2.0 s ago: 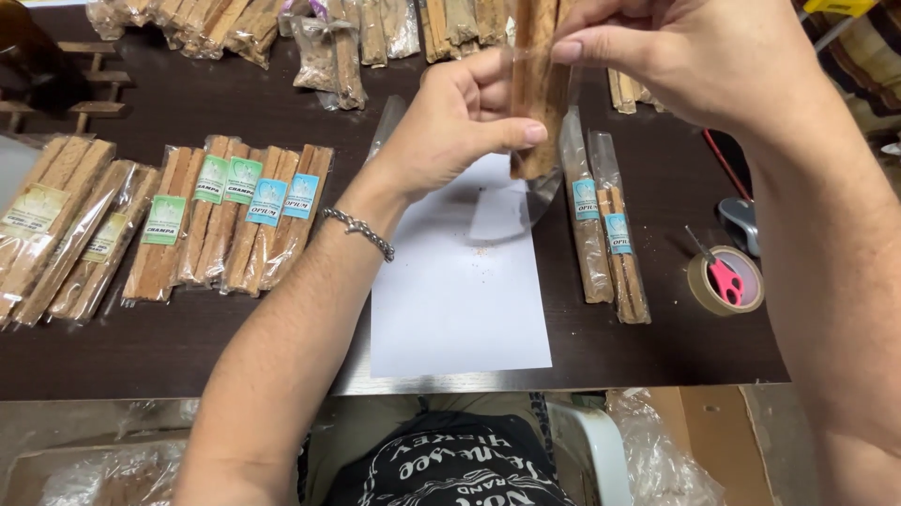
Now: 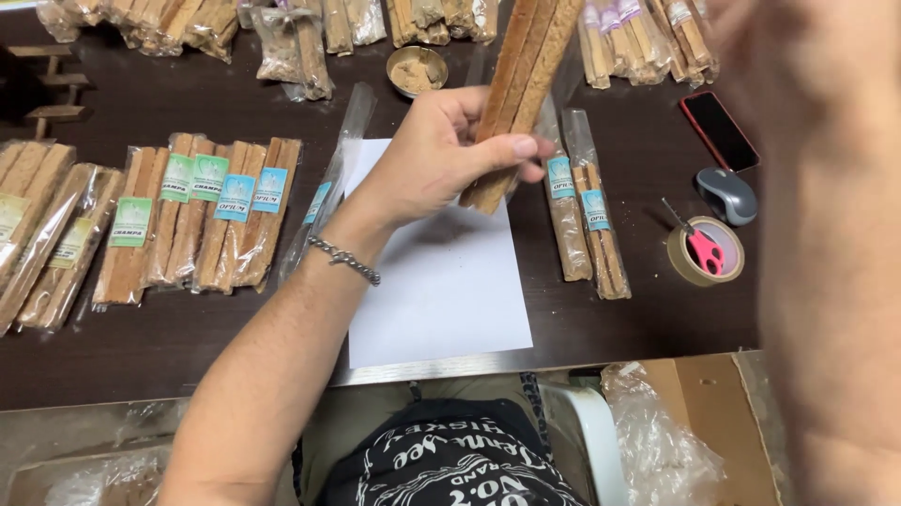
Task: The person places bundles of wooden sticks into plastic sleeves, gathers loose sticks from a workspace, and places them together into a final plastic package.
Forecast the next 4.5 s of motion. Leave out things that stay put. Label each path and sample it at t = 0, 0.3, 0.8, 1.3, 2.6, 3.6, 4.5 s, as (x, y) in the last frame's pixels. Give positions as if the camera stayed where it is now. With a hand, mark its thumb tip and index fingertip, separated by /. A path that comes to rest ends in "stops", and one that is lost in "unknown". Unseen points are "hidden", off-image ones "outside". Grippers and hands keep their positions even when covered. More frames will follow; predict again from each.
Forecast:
bundle of wooden sticks in a clear unlabeled plastic sleeve: (524, 87) (503, 158) (467, 219) (438, 309) stops
left hand: (535, 148)/(537, 137) (493, 163)/(489, 193) (453, 187)/(445, 205) (444, 281)/(439, 286) (370, 324)/(359, 330) (260, 440)/(279, 473) (287, 425)/(289, 485)
right hand: (653, 20)/outside (522, 134)/(530, 95) (553, 187)/(528, 154) (482, 299)/(471, 277) (460, 331)/(444, 306) (454, 330)/(427, 330) (457, 329)/(430, 329)

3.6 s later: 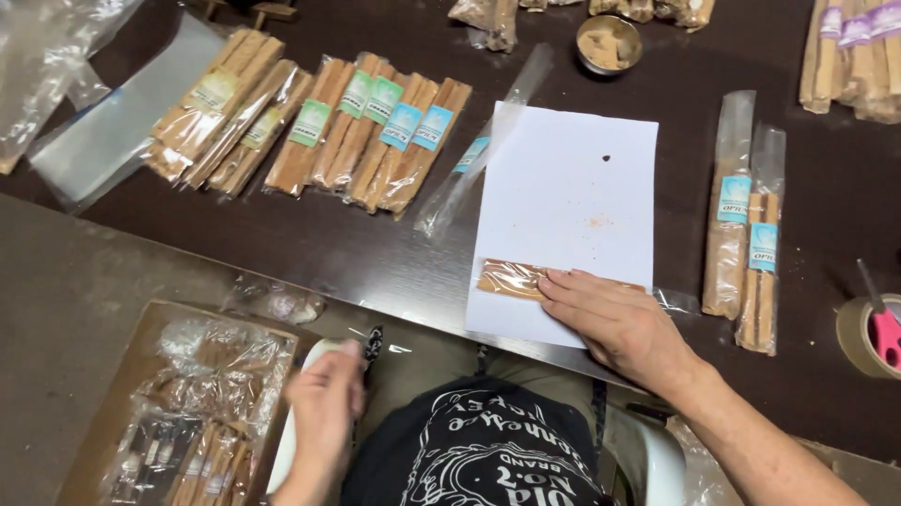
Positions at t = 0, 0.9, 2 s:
left hand: (352, 347)/(360, 381) (384, 343)/(370, 395) (526, 271)/(491, 291)

